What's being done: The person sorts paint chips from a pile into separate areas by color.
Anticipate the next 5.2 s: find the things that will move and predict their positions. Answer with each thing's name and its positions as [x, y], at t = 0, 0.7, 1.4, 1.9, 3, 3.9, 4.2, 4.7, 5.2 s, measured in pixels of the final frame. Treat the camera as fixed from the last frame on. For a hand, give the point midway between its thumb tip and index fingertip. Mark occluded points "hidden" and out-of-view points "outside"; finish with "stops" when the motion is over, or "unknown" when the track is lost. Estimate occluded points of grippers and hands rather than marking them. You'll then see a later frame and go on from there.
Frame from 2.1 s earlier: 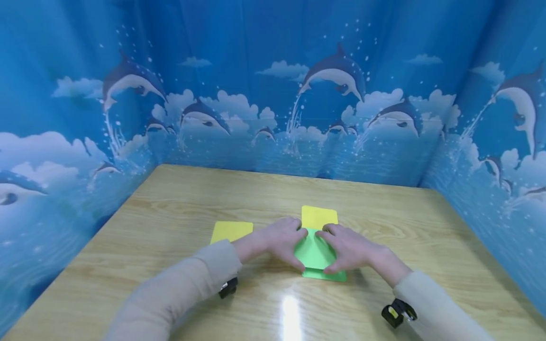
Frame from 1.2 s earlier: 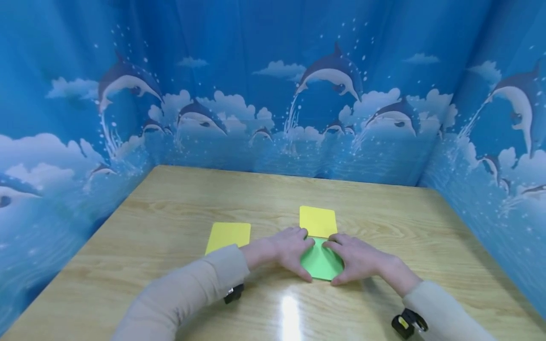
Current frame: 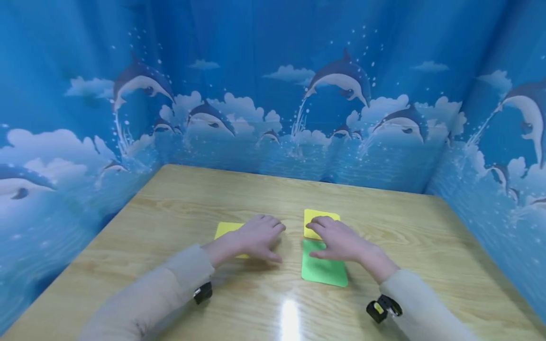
yellow paint chip: [230, 235] [230, 235] [233, 241] [234, 239] [233, 238] [241, 228] [257, 222] [289, 220] [318, 218]
left hand: [283, 244] [227, 236] [225, 240] [227, 240] [229, 239] [236, 230] [252, 223] [281, 222] [310, 217]
right hand: [307, 241] [262, 231] [243, 243] [241, 241] [239, 240] [249, 230] [264, 223] [294, 221] [320, 219]

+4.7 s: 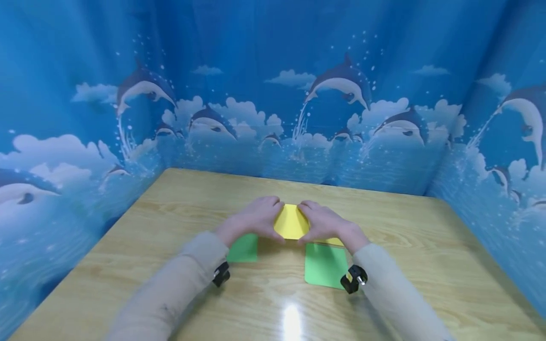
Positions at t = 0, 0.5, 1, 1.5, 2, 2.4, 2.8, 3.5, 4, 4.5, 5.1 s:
yellow paint chip: [292, 223] [320, 221] [328, 224] [327, 226] stops
green paint chip: [242, 248] [242, 248] [242, 248] [242, 248] [242, 248] [242, 248] [242, 248] [242, 248] [238, 242] [243, 239] [238, 237]
left hand: [283, 224] [312, 220] [322, 224] [323, 228] [318, 224] [290, 210] [261, 211] [229, 239] [230, 244] stops
right hand: [296, 224] [322, 222] [329, 225] [328, 228] [327, 225] [314, 213] [292, 213] [253, 236] [246, 245] stops

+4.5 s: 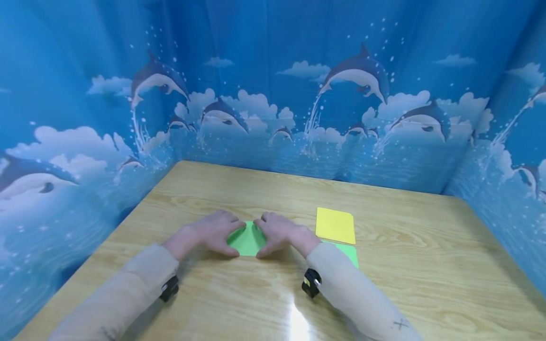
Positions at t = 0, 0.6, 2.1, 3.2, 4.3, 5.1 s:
green paint chip: [248, 239] [244, 237] [256, 227] [334, 246] [341, 263] [332, 259]
left hand: [241, 240] [243, 240] [255, 231] [324, 247] [328, 259] [251, 232]
right hand: [254, 240] [252, 238] [262, 231] [336, 248] [340, 259] [289, 227]

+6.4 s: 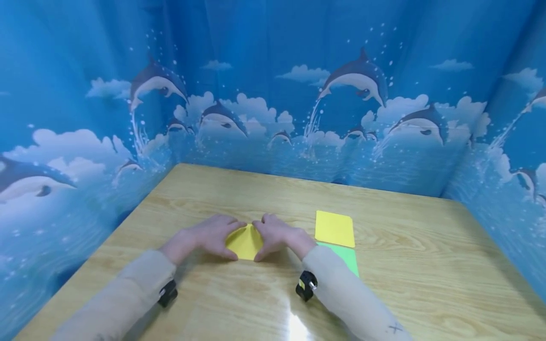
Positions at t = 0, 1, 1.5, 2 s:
yellow paint chip: [246, 242] [246, 242] [258, 233] [297, 226]
left hand: [241, 241] [243, 241] [250, 235] [286, 229]
right hand: [253, 242] [249, 243] [264, 233] [303, 226]

